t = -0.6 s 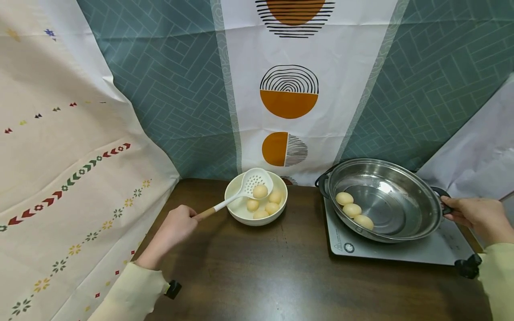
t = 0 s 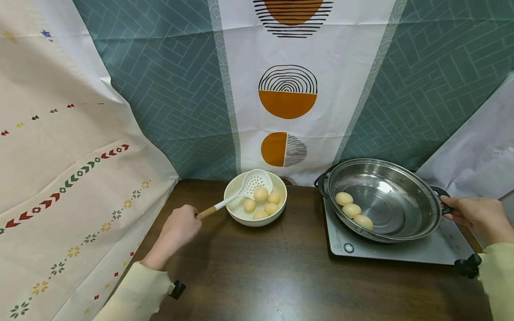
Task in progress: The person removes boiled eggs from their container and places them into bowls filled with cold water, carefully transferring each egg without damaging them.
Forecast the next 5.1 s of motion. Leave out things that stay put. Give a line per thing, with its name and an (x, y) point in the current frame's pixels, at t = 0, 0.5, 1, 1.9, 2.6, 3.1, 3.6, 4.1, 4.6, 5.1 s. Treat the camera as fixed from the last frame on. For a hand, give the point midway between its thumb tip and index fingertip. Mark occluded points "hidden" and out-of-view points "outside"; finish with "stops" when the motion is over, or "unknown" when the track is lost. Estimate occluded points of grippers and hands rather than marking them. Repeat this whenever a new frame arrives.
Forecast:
white slotted spoon with wooden handle: (239, 195) (239, 193) (238, 188) (269, 180) (309, 174) (336, 188) (343, 195) (344, 198) (347, 202) (352, 206)
light brown egg: (363, 222) (363, 222) (363, 222) (363, 222) (363, 222) (363, 222) (363, 222) (363, 222) (368, 224) (374, 229)
left hand: (198, 219) (199, 217) (197, 215) (225, 209) (264, 199) (284, 206) (289, 210) (291, 211) (294, 212) (298, 212)

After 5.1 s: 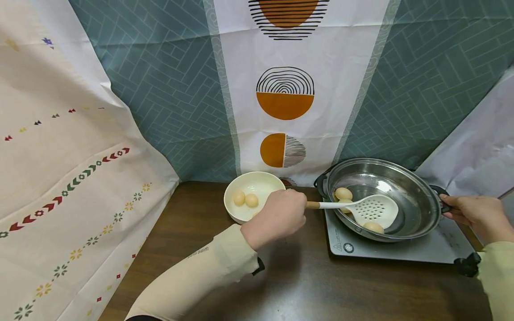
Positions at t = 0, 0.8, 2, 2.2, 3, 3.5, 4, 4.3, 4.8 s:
white slotted spoon with wooden handle: (349, 206) (358, 212) (354, 207) (352, 205) (342, 194) (332, 186) (322, 177) (310, 174) (294, 175)
light brown egg: (373, 228) (388, 227) (386, 216) (385, 214) (376, 200) (365, 192) (353, 180) (342, 176) (323, 173)
left hand: (296, 213) (302, 207) (298, 206) (297, 207) (289, 203) (281, 198) (271, 193) (262, 191) (247, 194)

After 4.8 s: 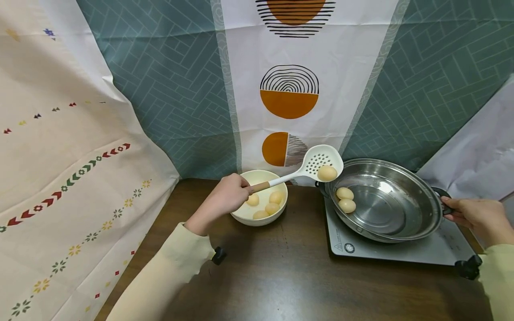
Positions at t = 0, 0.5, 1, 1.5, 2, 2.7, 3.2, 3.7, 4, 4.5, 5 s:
white slotted spoon with wooden handle: (297, 174) (281, 177) (261, 183) (248, 188) (243, 192) (243, 192) (243, 191) (242, 189) (243, 186) (248, 183) (286, 177)
light brown egg: (327, 173) (308, 175) (287, 179) (274, 183) (267, 188) (265, 191) (265, 192) (262, 203) stops
left hand: (250, 192) (235, 198) (219, 207) (208, 212) (202, 216) (200, 216) (200, 215) (199, 216) (198, 214) (204, 212) (240, 205)

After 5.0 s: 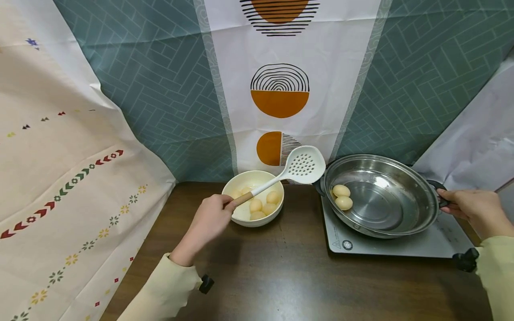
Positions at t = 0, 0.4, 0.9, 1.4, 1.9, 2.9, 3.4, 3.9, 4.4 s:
white slotted spoon with wooden handle: (279, 177) (310, 176) (328, 179) (338, 194) (349, 205) (356, 207) stops
light brown egg: (344, 202) (344, 202) (344, 202) (358, 217) (374, 226) (392, 222) (394, 221) (388, 217) (387, 215)
left hand: (234, 206) (261, 200) (278, 197) (285, 205) (292, 212) (300, 205) stops

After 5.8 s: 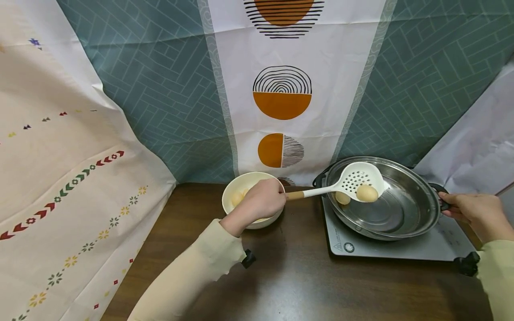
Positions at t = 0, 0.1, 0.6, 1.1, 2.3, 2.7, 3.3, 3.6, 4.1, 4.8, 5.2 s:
white slotted spoon with wooden handle: (334, 188) (330, 185) (306, 173) (284, 175) (250, 188) (242, 192) (238, 196) (239, 194) (238, 191) (253, 185) (285, 174)
light brown egg: (367, 193) (362, 189) (336, 174) (312, 172) (276, 183) (268, 188) (263, 195) (263, 196) (263, 202) stops
left hand: (282, 201) (279, 200) (259, 193) (238, 198) (207, 213) (200, 219) (196, 220) (195, 220) (194, 217) (209, 212) (238, 202)

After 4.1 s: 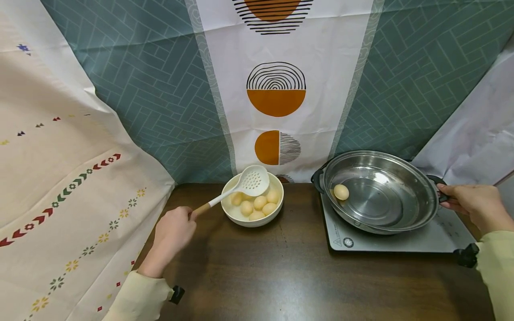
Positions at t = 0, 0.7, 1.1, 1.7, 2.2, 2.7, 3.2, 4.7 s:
white slotted spoon with wooden handle: (234, 190) (250, 183) (281, 172) (326, 166) (329, 169) (332, 179) (342, 195) (352, 202)
light brown egg: (341, 192) (341, 192) (341, 192) (341, 192) (341, 192) (350, 203) (366, 217) (393, 218)
left hand: (192, 217) (206, 212) (234, 201) (276, 188) (281, 189) (283, 195) (288, 206) (294, 204)

